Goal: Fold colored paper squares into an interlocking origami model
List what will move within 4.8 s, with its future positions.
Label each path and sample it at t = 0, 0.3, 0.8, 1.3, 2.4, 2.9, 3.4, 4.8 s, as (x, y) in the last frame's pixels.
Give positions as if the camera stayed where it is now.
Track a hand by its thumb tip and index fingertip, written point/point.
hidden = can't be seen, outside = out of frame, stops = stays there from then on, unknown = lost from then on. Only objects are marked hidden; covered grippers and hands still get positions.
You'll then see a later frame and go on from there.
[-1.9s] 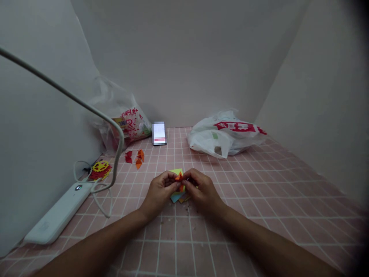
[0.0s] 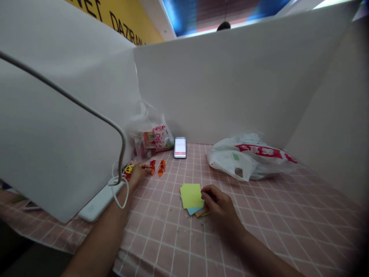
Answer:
left hand: (154, 169)/(152, 169) (153, 168)/(152, 166) (154, 171)/(153, 169) (151, 171)/(153, 169) (169, 169)/(170, 168) (182, 175)/(184, 174) unknown
right hand: (203, 194)/(201, 197) (202, 194)/(201, 198) (203, 194)/(201, 198) (204, 192)/(203, 196) (201, 200)/(198, 193) stops

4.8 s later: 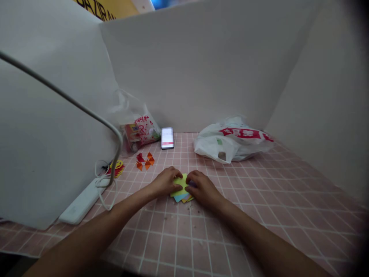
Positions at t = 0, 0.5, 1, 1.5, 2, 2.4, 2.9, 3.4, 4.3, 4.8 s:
left hand: (181, 187)/(183, 179) (175, 188)/(179, 173) (174, 183)/(180, 175) (176, 182)/(181, 174) (175, 175)/(175, 173) (177, 175)/(174, 176) (176, 177)/(175, 176) (172, 179)/(174, 179) (182, 183)/(179, 190) (182, 182)/(178, 189)
right hand: (188, 187)/(186, 185) (187, 187)/(185, 174) (188, 181)/(185, 171) (189, 179)/(188, 182) (191, 175)/(190, 179) (185, 179)/(186, 181) (187, 180)/(185, 178) (190, 184)/(187, 181) (189, 188)/(185, 190) (187, 177)/(185, 179)

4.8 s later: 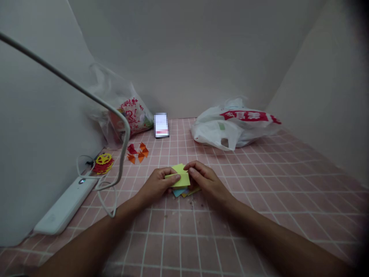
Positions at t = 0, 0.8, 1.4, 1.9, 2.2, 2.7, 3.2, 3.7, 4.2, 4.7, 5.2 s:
yellow-green paper square: (180, 180) (182, 184) (182, 185) (181, 181) (181, 178) (178, 172) (180, 175) (181, 176) (181, 176) (180, 175) (181, 183)
left hand: (182, 176)/(177, 183) (183, 180)/(179, 187) (184, 181)/(180, 188) (180, 172)/(174, 179) (169, 164)/(169, 170) (177, 173)/(174, 178) (178, 173)/(175, 181) (183, 177)/(180, 182) (176, 170)/(173, 180) (179, 173)/(173, 179) (183, 179)/(176, 184)
right hand: (189, 170)/(186, 172) (183, 177)/(187, 184) (183, 177)/(188, 185) (184, 173)/(190, 182) (185, 171)/(192, 180) (188, 166)/(188, 180) (183, 175)/(188, 179) (183, 176)/(188, 180) (185, 173)/(190, 180) (185, 170)/(191, 178) (185, 173)/(193, 182)

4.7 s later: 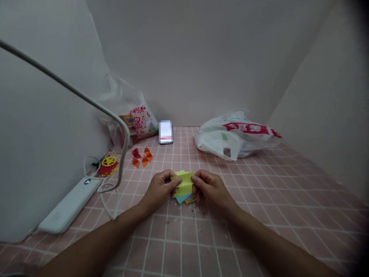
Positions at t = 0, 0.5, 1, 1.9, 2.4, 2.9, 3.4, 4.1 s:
yellow-green paper square: (184, 182) (184, 189) (183, 189) (182, 186) (181, 181) (182, 186) (184, 187) (181, 191)
left hand: (183, 180)/(177, 185) (186, 186)/(180, 190) (188, 187)/(182, 191) (186, 183)/(181, 186) (186, 182)/(180, 185) (185, 183)/(179, 185) (186, 184)/(182, 190) (184, 183)/(183, 189)
right hand: (189, 177)/(195, 185) (189, 179)/(196, 189) (187, 181)/(192, 189) (187, 182)/(193, 187) (187, 182)/(191, 186) (187, 183)/(193, 184) (188, 184)/(188, 182) (192, 187)/(186, 186)

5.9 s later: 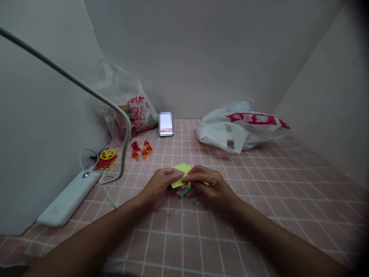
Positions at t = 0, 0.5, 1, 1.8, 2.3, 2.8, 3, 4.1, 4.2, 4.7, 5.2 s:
left hand: (186, 172)/(185, 179) (185, 171)/(184, 176) (186, 172)/(185, 177) (186, 173)/(185, 175) (186, 172)/(182, 179) (187, 176)/(183, 183) (186, 176)/(181, 182) (185, 174)/(179, 181) (185, 174)/(179, 182) (186, 176)/(180, 185) (185, 178)/(186, 172)
right hand: (191, 181)/(182, 184) (190, 178)/(191, 180) (190, 174)/(193, 183) (188, 176)/(195, 185) (188, 177)/(194, 186) (188, 179)/(194, 187) (189, 178)/(194, 186) (190, 171)/(194, 184) (188, 174)/(193, 186) (186, 179)/(190, 188) (191, 177)/(195, 185)

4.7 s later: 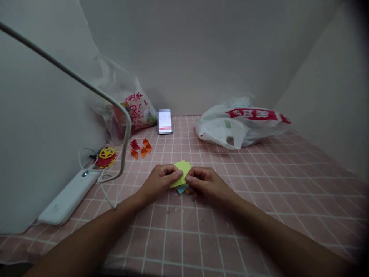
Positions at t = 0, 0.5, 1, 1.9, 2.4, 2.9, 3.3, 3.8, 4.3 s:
yellow-green paper square: (180, 179) (182, 177) (187, 175) (187, 180) stops
left hand: (185, 173)/(179, 182) (184, 174)/(185, 169) (184, 175)/(179, 178) (186, 175)/(184, 179) (185, 174)/(183, 178) (186, 173)/(185, 178) (185, 172)/(186, 179) (185, 171)/(184, 180) (188, 175)/(183, 176)
right hand: (185, 176)/(190, 185) (190, 173)/(194, 182) (189, 170)/(188, 177) (192, 179)/(189, 178) (193, 179)/(188, 179) (192, 178)/(189, 178) (195, 178)/(190, 178) (191, 176)/(188, 175) (189, 175)/(188, 171)

